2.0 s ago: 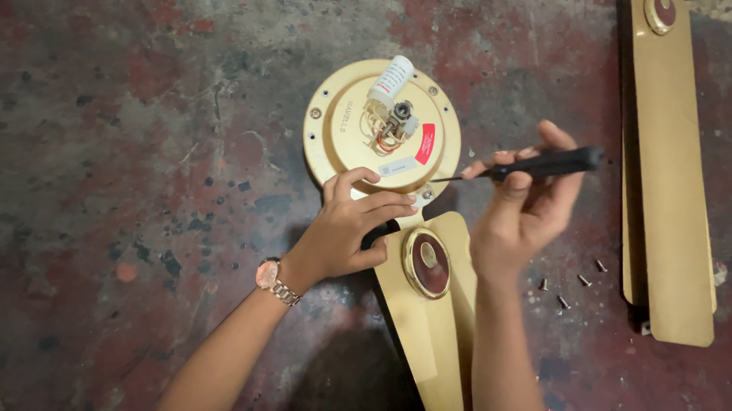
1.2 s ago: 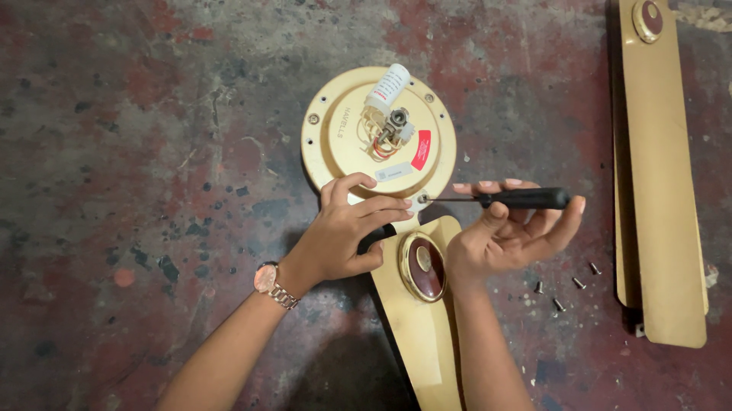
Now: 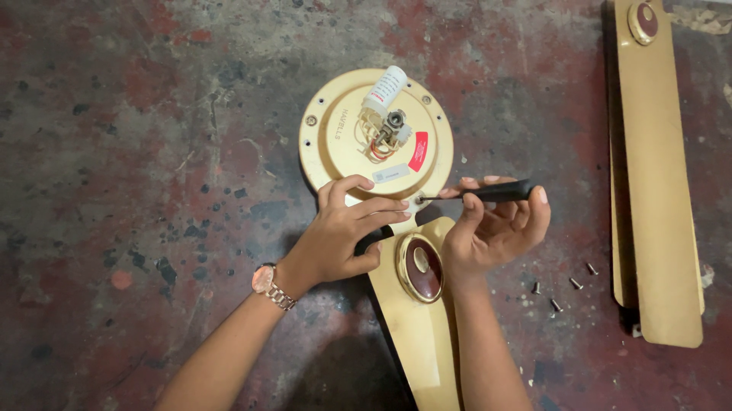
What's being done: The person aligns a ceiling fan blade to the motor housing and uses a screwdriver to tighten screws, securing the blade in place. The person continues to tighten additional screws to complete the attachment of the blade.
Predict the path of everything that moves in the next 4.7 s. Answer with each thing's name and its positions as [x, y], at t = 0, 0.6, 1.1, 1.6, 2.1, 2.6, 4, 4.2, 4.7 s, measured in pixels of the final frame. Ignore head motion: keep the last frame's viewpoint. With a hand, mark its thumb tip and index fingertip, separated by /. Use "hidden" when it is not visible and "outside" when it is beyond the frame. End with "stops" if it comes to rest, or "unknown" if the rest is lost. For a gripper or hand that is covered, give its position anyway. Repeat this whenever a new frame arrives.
black-handled screwdriver: [485, 193] [478, 185] [480, 197] [477, 188] [473, 179] [468, 175] [483, 188] stops
left hand: [374, 250]/[405, 214] [416, 226]/[431, 192] [496, 215]/[492, 169] [484, 205]/[466, 190] [476, 195]/[463, 180] [471, 193]/[458, 172] [480, 197]/[482, 184] [468, 203]/[481, 178] [462, 211]/[492, 168]
right hand: [473, 193]/[537, 192] [459, 186]/[520, 183] [443, 192]/[501, 191] [454, 194]/[494, 181] [461, 186]/[465, 180] [444, 178]/[445, 177] [467, 188]/[450, 204] [457, 183]/[450, 195] [467, 173]/[454, 169]

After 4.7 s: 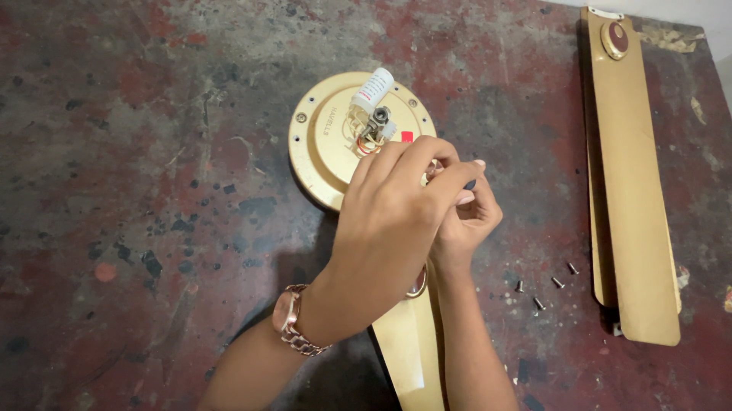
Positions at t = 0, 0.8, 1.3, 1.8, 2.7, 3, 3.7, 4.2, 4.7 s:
left hand: [449, 205]/[475, 163] [447, 199]/[469, 163] [464, 193]/[474, 175] [461, 200]/[476, 178] [451, 203]/[475, 169] [461, 208]/[475, 188] [457, 217]/[478, 185] [460, 220]/[478, 191] [457, 217]/[480, 167]
right hand: [451, 174]/[439, 171] [433, 177]/[445, 186] [416, 183]/[427, 179] [428, 186]/[436, 180] [423, 182]/[438, 188] [428, 182]/[442, 179] [440, 178]/[445, 173] [437, 191]/[441, 181] [437, 185]/[434, 189]

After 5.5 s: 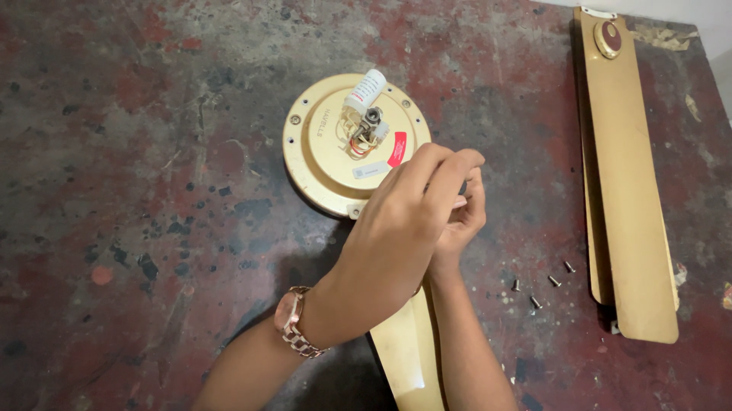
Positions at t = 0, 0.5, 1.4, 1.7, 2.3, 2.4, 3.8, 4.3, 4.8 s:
black-handled screwdriver: [462, 188] [463, 191] [452, 186] [446, 182] [450, 188] stops
left hand: [450, 212]/[477, 160] [456, 211]/[474, 166] [440, 195]/[468, 114] [433, 206]/[464, 121] [439, 208]/[468, 127] [441, 210]/[470, 133] [435, 211]/[470, 129] [438, 212]/[471, 146] [442, 211]/[479, 142]
right hand: [434, 187]/[441, 171] [431, 189]/[432, 182] [421, 189]/[420, 191] [414, 191]/[426, 178] [428, 185]/[438, 181] [435, 188]/[437, 171] [437, 181]/[435, 171] [422, 186]/[426, 187] [429, 189]/[431, 178]

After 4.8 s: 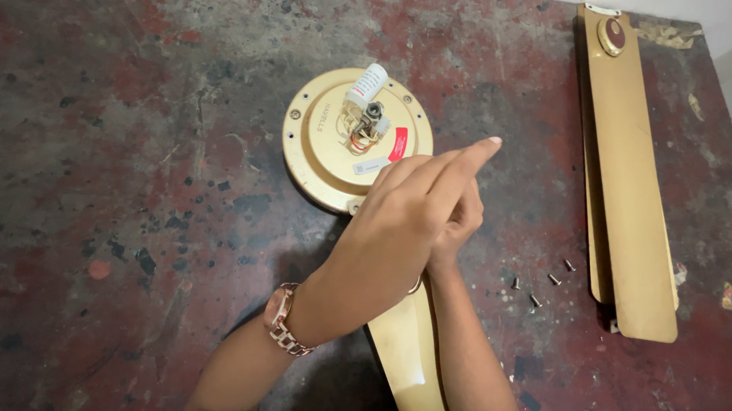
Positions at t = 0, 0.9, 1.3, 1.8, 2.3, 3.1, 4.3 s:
left hand: [445, 210]/[485, 139] [433, 213]/[475, 122] [440, 204]/[472, 140] [466, 209]/[488, 153] [448, 210]/[491, 144] [448, 215]/[491, 152] [449, 205]/[474, 151]
right hand: [431, 186]/[433, 176] [422, 188]/[425, 185] [414, 191]/[430, 166] [432, 188]/[439, 183] [420, 191]/[431, 182] [426, 197]/[431, 191] [446, 187]/[437, 176]

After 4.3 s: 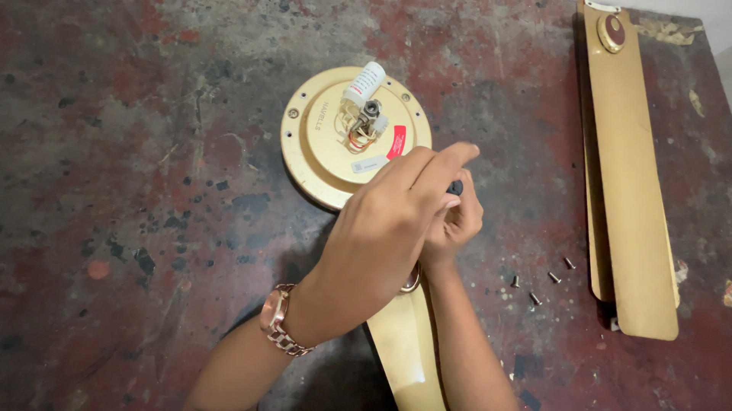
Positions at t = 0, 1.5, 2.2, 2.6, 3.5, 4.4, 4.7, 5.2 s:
right hand: [443, 186]/[434, 175] [429, 183]/[436, 172] [449, 186]/[429, 173] [420, 190]/[428, 189] [444, 178]/[435, 186] [441, 181]/[436, 190] [444, 180]/[436, 190] [444, 180]/[437, 173]

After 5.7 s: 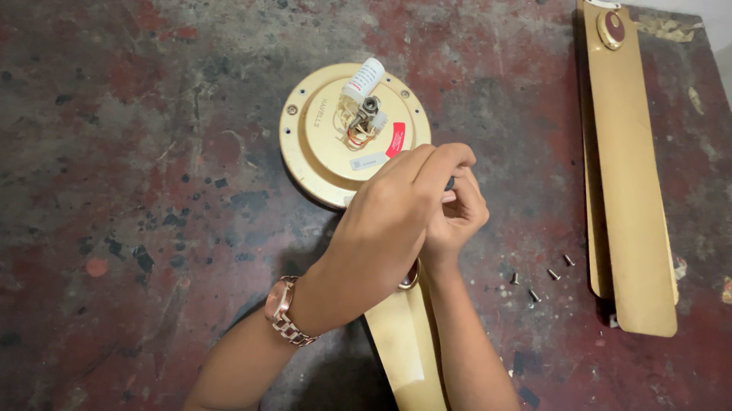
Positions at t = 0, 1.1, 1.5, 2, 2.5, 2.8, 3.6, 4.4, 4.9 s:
black-handled screwdriver: [450, 183] hidden hidden [448, 180] [480, 184] [492, 195] [442, 181] [455, 236] [474, 225]
gold fan blade with maroon oval: [400, 313] [400, 313] [400, 313] [400, 313] [400, 313] [400, 313] [424, 317] [435, 319] [467, 313]
left hand: [433, 204]/[467, 156] [443, 206]/[476, 139] [443, 194]/[467, 140] [438, 195]/[462, 134] [392, 207]/[401, 190] [367, 212]/[375, 196] [301, 142]/[291, 124] [296, 120]/[305, 134] [299, 150]/[302, 172]
right hand: [432, 178]/[431, 175] [414, 185]/[425, 198] [420, 178]/[423, 188] [437, 180]/[436, 181] [495, 182]/[496, 163] [500, 192]/[506, 171] [437, 187]/[448, 174] [447, 240]/[456, 225] [469, 230]/[473, 213]

